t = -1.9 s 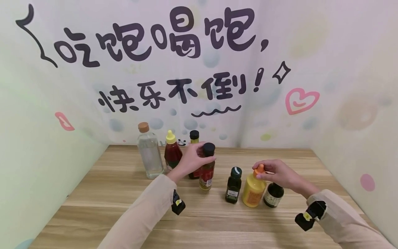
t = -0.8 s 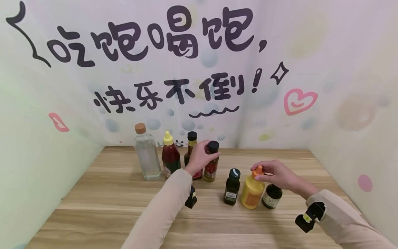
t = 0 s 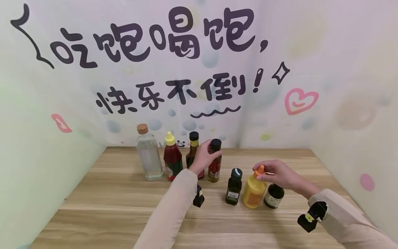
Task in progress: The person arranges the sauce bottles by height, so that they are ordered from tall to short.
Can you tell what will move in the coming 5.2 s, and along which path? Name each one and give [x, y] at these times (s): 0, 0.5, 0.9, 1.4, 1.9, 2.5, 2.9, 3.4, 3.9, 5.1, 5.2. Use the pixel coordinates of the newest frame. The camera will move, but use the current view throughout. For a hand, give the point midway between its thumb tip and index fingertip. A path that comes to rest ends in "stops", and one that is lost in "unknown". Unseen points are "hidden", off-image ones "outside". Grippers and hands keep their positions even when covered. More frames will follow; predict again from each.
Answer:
left hand: [219, 147] [219, 146] [219, 144] [216, 143] [214, 142] [230, 153] [241, 169] [244, 173] [242, 176] stops

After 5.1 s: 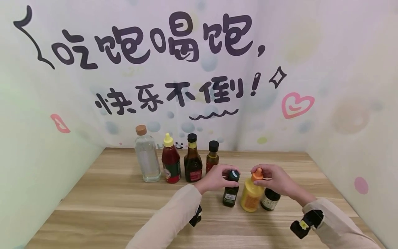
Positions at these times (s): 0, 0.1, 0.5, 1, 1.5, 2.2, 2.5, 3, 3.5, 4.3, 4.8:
yellow squeeze bottle with orange cap: [252, 192] [252, 191] [254, 181] [249, 165] [238, 162] [232, 162] [231, 162] [230, 161] [231, 162] [233, 159] [233, 159]
right hand: [251, 179] [251, 178] [253, 169] [246, 152] [235, 150] [227, 152] [227, 153] [226, 152] [226, 152] [246, 144] [262, 161]

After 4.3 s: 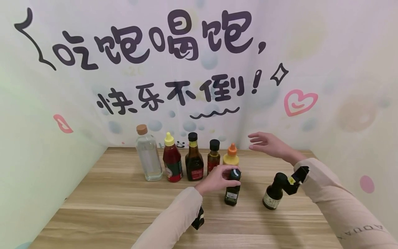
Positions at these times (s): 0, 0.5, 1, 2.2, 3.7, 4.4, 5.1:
dark green square bottle: [233, 188] [233, 188] [233, 188] [233, 188] [239, 184] [242, 176] [248, 173]
left hand: [240, 176] [240, 177] [240, 176] [239, 176] [247, 172] [250, 166] [253, 162]
right hand: [247, 142] [263, 160] [269, 177] stops

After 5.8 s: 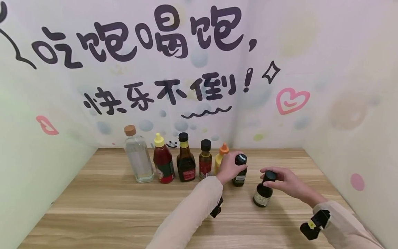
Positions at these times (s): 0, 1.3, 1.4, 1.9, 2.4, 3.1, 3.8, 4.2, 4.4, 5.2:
round dark bottle with cream label: [264, 190] [264, 190] [264, 190] [265, 190] [264, 184] [263, 176] [258, 171] stops
right hand: [260, 178] [261, 178] [261, 178] [262, 179] [262, 173] [259, 163] [254, 159] stops

